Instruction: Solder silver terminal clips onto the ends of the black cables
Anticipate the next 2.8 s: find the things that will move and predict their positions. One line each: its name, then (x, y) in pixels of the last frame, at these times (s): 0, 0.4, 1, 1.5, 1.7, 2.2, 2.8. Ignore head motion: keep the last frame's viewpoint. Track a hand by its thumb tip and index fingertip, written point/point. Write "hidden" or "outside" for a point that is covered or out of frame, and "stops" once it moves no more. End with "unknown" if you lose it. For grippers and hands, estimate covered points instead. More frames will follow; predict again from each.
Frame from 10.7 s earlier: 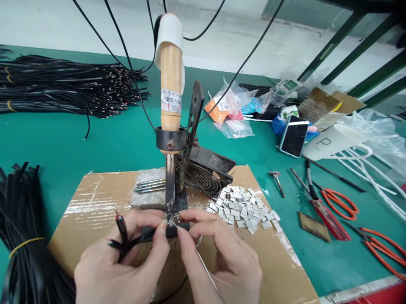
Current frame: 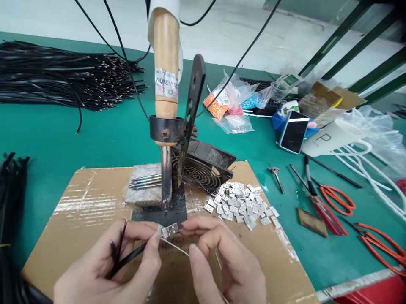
black cable bunch: hidden (120, 254) (121, 245) (119, 248) stops
solder wire: (183, 251) (183, 241) (185, 231) (184, 232) (183, 231) (182, 230) (180, 227)
silver terminal clip: (170, 230) (169, 220) (171, 212) stops
right hand: (195, 245)/(196, 269) (188, 240)/(191, 268) (190, 231)/(193, 254) (191, 230)/(191, 254) (189, 230)/(191, 252) (188, 228)/(191, 252) (188, 227)/(188, 249)

